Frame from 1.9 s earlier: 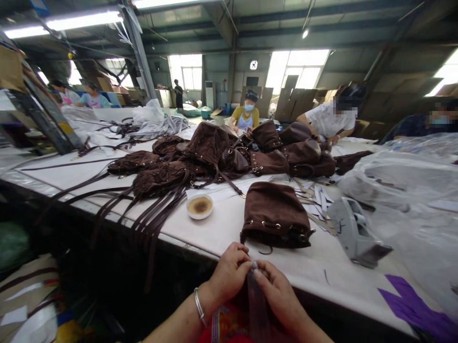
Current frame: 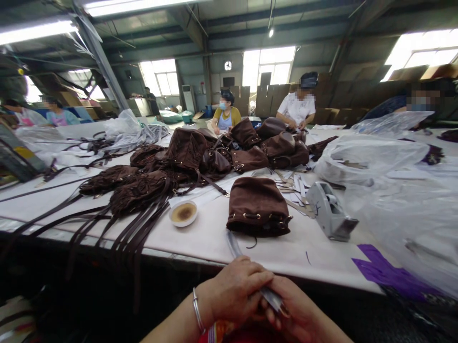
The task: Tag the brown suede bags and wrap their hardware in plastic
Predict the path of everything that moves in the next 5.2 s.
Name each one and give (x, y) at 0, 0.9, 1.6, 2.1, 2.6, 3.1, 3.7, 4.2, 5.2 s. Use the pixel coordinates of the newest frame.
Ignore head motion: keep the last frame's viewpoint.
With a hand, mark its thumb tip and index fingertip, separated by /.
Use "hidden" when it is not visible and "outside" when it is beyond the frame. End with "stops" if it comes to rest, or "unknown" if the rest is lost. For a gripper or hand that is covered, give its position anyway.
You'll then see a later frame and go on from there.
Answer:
brown strap in clear plastic sleeve: (266, 291) (251, 253) (249, 253) (247, 253) (247, 250) (247, 252) (238, 246) stops
left hand: (261, 298)/(279, 285) (251, 262)/(257, 264) (242, 260)/(242, 263) (244, 258)/(241, 260) (243, 258)/(245, 255) (247, 260)/(242, 257) (228, 250)/(230, 252) (229, 249)/(230, 247) (232, 254)/(236, 249)
right hand: (260, 274)/(256, 291) (258, 248)/(260, 258) (259, 252)/(255, 251) (253, 257)/(248, 252) (252, 251)/(245, 250) (254, 249)/(254, 255) (250, 243)/(251, 250) (243, 237)/(243, 240) (239, 250)/(240, 257)

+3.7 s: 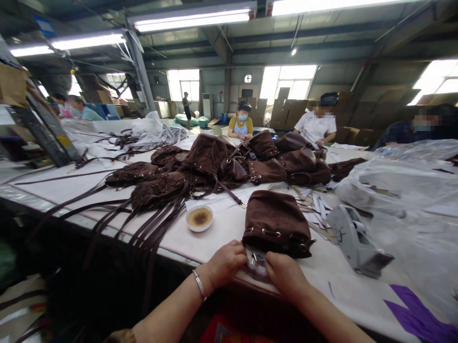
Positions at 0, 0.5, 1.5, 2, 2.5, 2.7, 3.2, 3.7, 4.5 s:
left hand: (246, 265)/(247, 267) (247, 263)/(248, 261) (250, 270)/(254, 265) (247, 263)/(256, 258) (247, 261)/(254, 254) (249, 261)/(257, 247) (247, 262)/(248, 256) (250, 266)/(258, 257) (251, 265)/(253, 267)
right hand: (269, 261)/(269, 269) (261, 253)/(260, 256) (258, 266)/(258, 275) (259, 257)/(258, 265) (254, 255)/(257, 255) (253, 254)/(257, 255) (254, 262)/(251, 260) (258, 263)/(254, 258) (276, 271)/(268, 263)

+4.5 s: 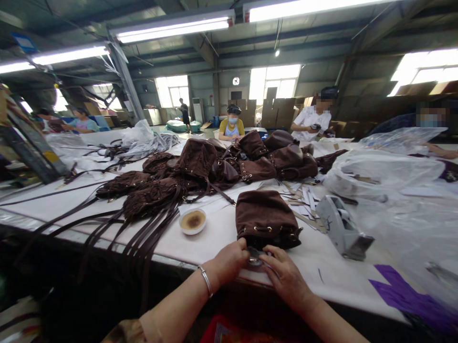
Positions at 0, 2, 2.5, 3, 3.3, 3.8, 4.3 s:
brown strap in clear plastic sleeve: (254, 256) hidden hidden hidden (257, 249) (261, 216) (253, 211)
brown paper strip: hidden hidden hidden (301, 241) (306, 243) (280, 233) (270, 225)

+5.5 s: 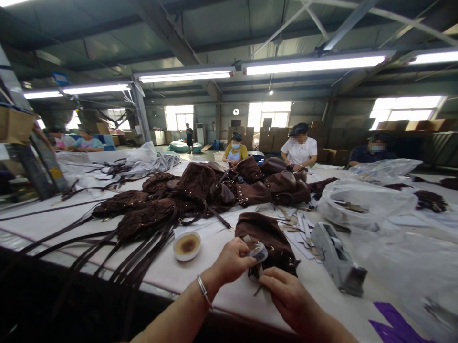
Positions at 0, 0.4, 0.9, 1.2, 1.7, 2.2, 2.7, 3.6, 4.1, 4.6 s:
brown strap in clear plastic sleeve: (258, 253) (255, 260) (259, 270) (258, 273) (257, 274) (258, 274) (257, 267) (257, 263) stops
brown paper strip: (263, 279) (258, 265) (257, 270) (257, 274) (255, 274) (257, 277) (257, 273) (255, 264) stops
left hand: (256, 261)/(248, 265) (256, 276)/(259, 275) (259, 282)/(258, 284) (258, 284)/(258, 287) (260, 281)/(260, 282) (259, 281)/(259, 283) (259, 279)/(257, 281) (260, 268)/(251, 275) (258, 265)/(256, 274) (263, 267)/(258, 277)
right hand: (272, 290)/(257, 280) (257, 261)/(256, 268) (258, 260)/(254, 259) (260, 261)/(259, 264) (257, 267)/(261, 277) (261, 273)/(259, 275) (261, 268)/(262, 276) (266, 274)/(255, 264) (368, 256)/(367, 264) (362, 258)/(365, 263)

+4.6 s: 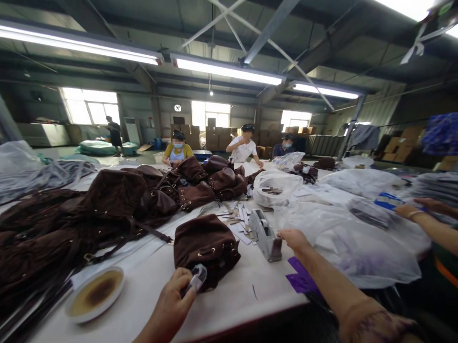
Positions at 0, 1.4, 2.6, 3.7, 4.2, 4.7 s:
brown strap in clear plastic sleeve: (198, 277) (197, 278) (191, 278) (196, 332) (186, 326) (171, 303)
left hand: (200, 283)/(196, 295) (196, 287)/(198, 294) (191, 286)/(193, 299) (168, 332)/(178, 314) (180, 341)/(175, 313) (183, 338)/(195, 322)
right hand: (279, 234)/(281, 238) (198, 283)/(206, 297) (193, 284)/(192, 281) (224, 320)/(224, 309) (193, 338)/(187, 321) (228, 282)/(222, 274)

